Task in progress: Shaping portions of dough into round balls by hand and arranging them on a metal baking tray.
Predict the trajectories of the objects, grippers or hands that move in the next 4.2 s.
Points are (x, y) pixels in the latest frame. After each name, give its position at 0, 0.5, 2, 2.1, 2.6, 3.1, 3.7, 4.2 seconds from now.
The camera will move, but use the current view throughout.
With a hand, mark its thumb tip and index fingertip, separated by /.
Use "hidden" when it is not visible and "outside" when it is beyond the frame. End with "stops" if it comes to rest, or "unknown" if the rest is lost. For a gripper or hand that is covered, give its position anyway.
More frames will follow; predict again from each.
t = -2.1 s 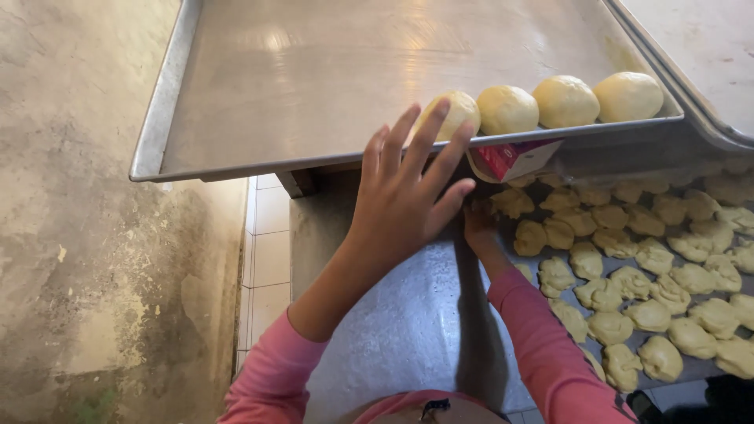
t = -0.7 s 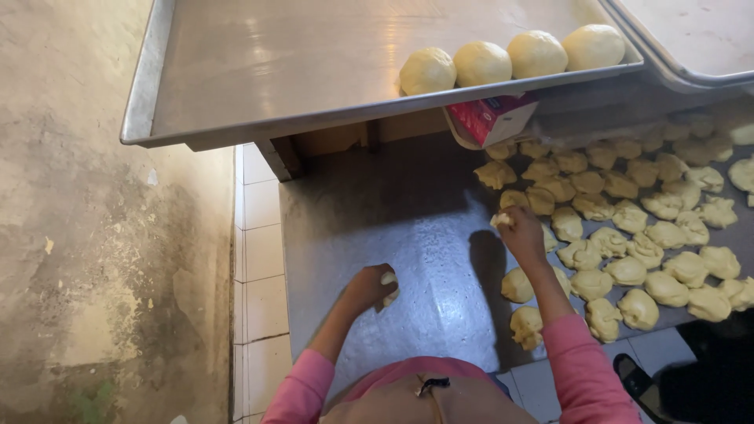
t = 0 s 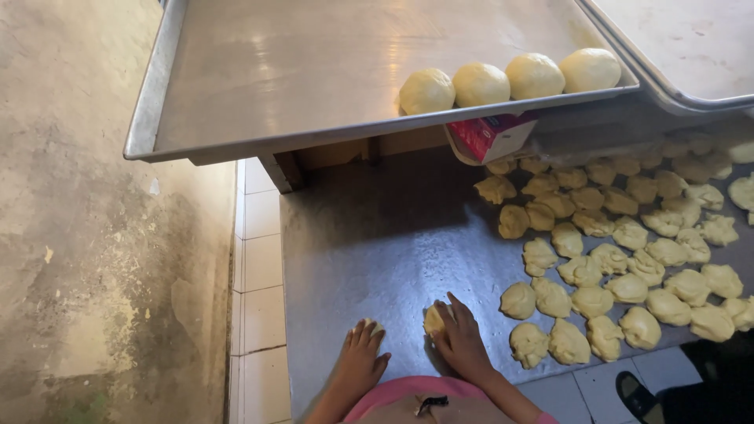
small pale yellow dough portion: (366, 331) hidden (359, 302) (356, 312) (361, 323) (367, 334) (362, 329) (370, 300)
small pale yellow dough portion: (437, 320) (433, 287) (448, 278) (454, 293) (426, 288) (441, 311) (445, 308) (423, 286)
left hand: (387, 357)/(384, 330) (388, 294)/(382, 279) (373, 302)/(363, 286) (365, 318)/(360, 300) (398, 305)/(394, 290) (394, 354)/(395, 341) (365, 339)/(366, 316) (385, 299)/(379, 284)
right hand: (433, 338)/(434, 309) (423, 301)/(426, 285) (435, 293)/(438, 285) (444, 307)/(445, 294) (413, 302)/(416, 286) (420, 351)/(416, 333) (440, 330)/(435, 309) (407, 294)/(415, 280)

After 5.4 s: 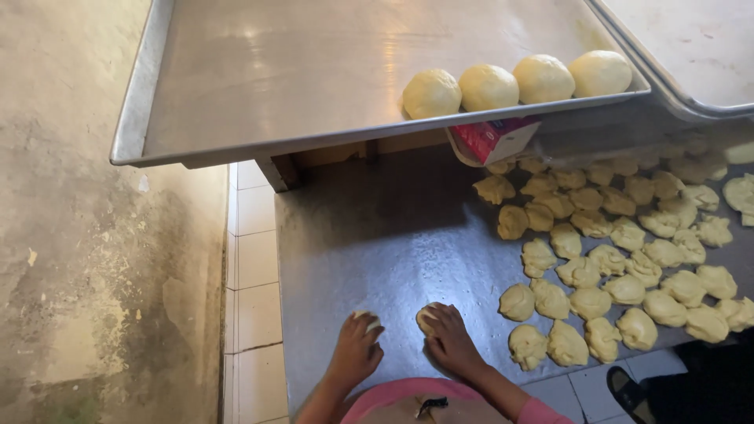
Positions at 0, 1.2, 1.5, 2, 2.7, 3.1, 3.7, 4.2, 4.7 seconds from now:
small pale yellow dough portion: (365, 324) (362, 309) (355, 324) (358, 312) (370, 324) (364, 326) (369, 313) stops
small pale yellow dough portion: (430, 318) (441, 312) (444, 311) hidden hidden (445, 316) (438, 297) (439, 304) (439, 311)
left hand: (376, 344)/(382, 325) (398, 302)/(394, 290) (363, 334)/(363, 313) (393, 301)/(390, 284) (402, 320)/(403, 308) (369, 335)/(371, 317) (382, 314)/(376, 295) (403, 311)/(402, 299) (374, 327)/(375, 311)
right hand: (428, 335)/(422, 315) (404, 299)/(411, 288) (435, 317)/(436, 301) (403, 299)/(405, 286) (407, 318)/(411, 309) (437, 327)/(439, 307) (428, 296)/(432, 287) (404, 313)/(406, 302) (427, 321)/(431, 301)

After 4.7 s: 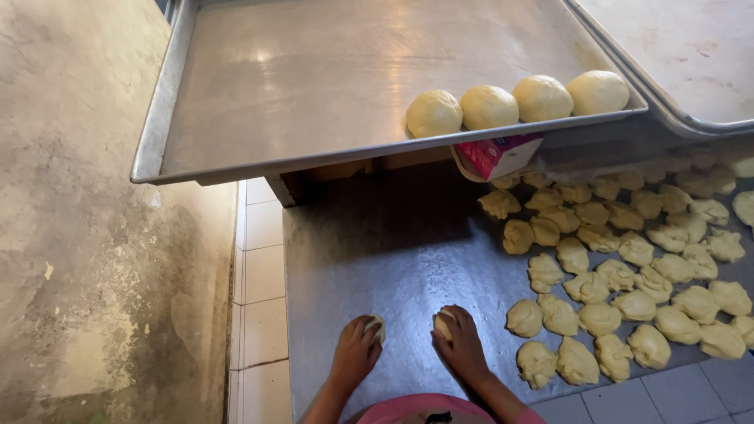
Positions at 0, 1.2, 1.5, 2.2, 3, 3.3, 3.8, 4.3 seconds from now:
small pale yellow dough portion: (372, 330) (371, 337) (370, 338) (356, 339) (368, 334) (373, 322) (374, 338) (368, 325)
small pale yellow dough portion: (444, 324) (432, 297) (440, 331) (448, 325) (452, 327) (448, 326) (442, 325) (448, 313)
left hand: (380, 340)/(381, 324) (398, 303)/(393, 289) (383, 350)/(381, 332) (365, 355)/(364, 336) (383, 346)/(381, 327) (408, 317)/(404, 309) (392, 360)/(389, 351) (381, 326)/(375, 312)
right hand: (433, 334)/(437, 314) (416, 299)/(423, 287) (433, 344)/(430, 329) (444, 342)/(440, 324) (448, 347)/(447, 327) (414, 310)/(416, 301) (427, 347)/(430, 331) (436, 322)/(445, 300)

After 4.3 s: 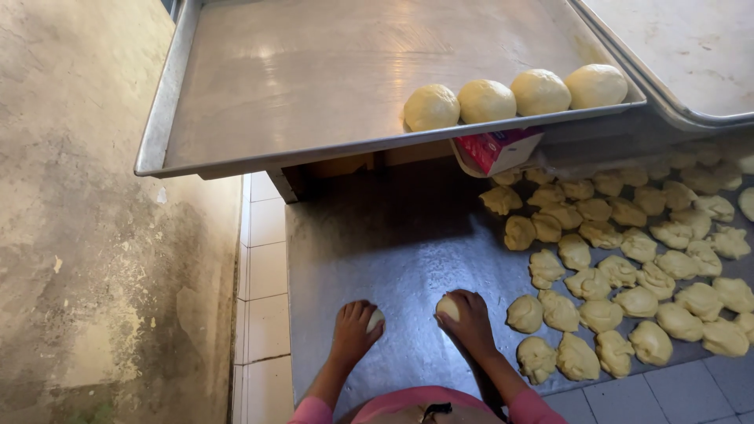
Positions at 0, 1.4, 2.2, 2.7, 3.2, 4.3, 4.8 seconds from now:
small pale yellow dough portion: (370, 319) (381, 314) (373, 308) (379, 328) (371, 331) (379, 319) (374, 342)
small pale yellow dough portion: (449, 309) (434, 302) (438, 302) (448, 309) (458, 317) (439, 299) (452, 329)
left hand: (382, 321)/(376, 307) (393, 306)/(389, 293) (388, 309)/(381, 294) (407, 333)/(407, 324) (372, 350)/(374, 325) (410, 321)/(407, 311) (377, 368)/(384, 345)
right hand: (437, 318)/(446, 296) (418, 306)/(424, 294) (424, 305)/(429, 291) (416, 323)/(417, 313) (456, 339)/(454, 315) (413, 314)/(413, 302) (443, 354)/(441, 337)

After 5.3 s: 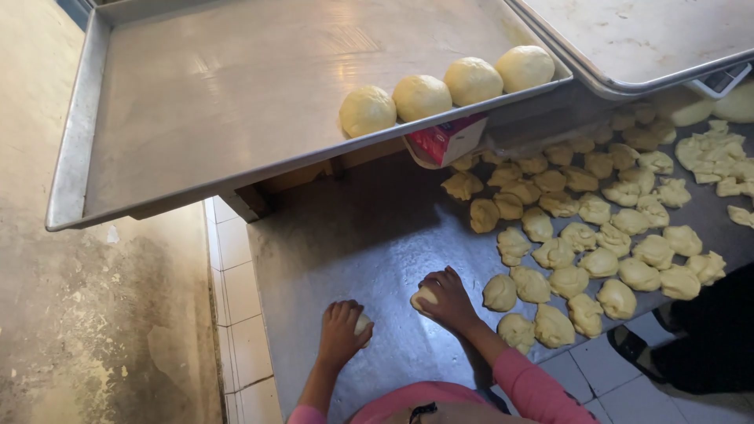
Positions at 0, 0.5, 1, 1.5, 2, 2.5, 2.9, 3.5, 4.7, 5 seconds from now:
small pale yellow dough portion: (357, 325) (361, 336) (358, 344) (357, 315) (360, 340) (346, 335) (360, 330) (358, 348) (349, 331) (360, 343)
small pale yellow dough portion: (425, 299) (419, 311) (431, 320) (427, 289) (427, 316) (435, 304) (433, 311) (431, 322) (438, 301) (431, 324)
left hand: (372, 327)/(364, 308) (390, 327)/(389, 317) (368, 363)/(368, 348) (371, 313)/(365, 304) (393, 341)/(391, 329) (359, 341)/(352, 324) (391, 323)/(389, 312) (387, 364)/(385, 351) (361, 332)/(353, 316) (379, 363)/(377, 348)
right hand: (419, 305)/(421, 286) (397, 324)/(392, 315) (428, 340)/(422, 320) (414, 297)/(419, 282) (402, 336)/(402, 324) (432, 319)/(431, 297) (398, 317)/(400, 311) (419, 352)/(416, 340) (431, 305)/(431, 296) (411, 353)/(411, 343)

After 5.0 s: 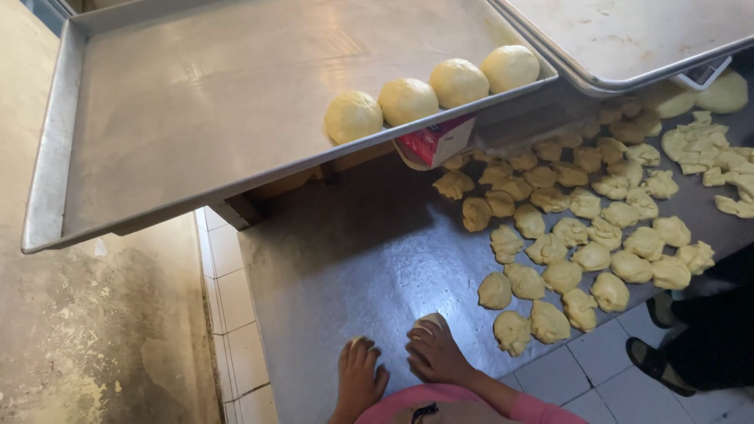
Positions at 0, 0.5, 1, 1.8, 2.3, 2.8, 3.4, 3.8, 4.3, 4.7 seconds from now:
small pale yellow dough portion: (359, 349) (348, 334) (360, 336) (348, 335) (357, 355) (345, 351) (344, 325) (360, 348) (345, 354) (347, 342)
small pale yellow dough portion: (430, 327) (438, 300) hidden hidden (427, 327) (441, 320) (427, 298) (424, 321) (438, 319) (433, 309)
left hand: (379, 369)/(377, 354) (357, 335)/(350, 322) (392, 325)/(390, 315) (380, 317)/(378, 308) (388, 368)/(386, 354) (357, 355)/(349, 334) (358, 321)/(343, 309) (392, 345)/(388, 332) (352, 368)/(350, 347) (371, 312)/(367, 300)
right hand: (411, 357)/(411, 347) (432, 304)/(434, 291) (399, 315)/(398, 308) (392, 311)/(394, 303) (407, 354)/(407, 339) (439, 326)/(433, 310) (416, 305)/(421, 293) (398, 336)/(395, 328) (438, 336)/(434, 317) (398, 304)/(401, 295)

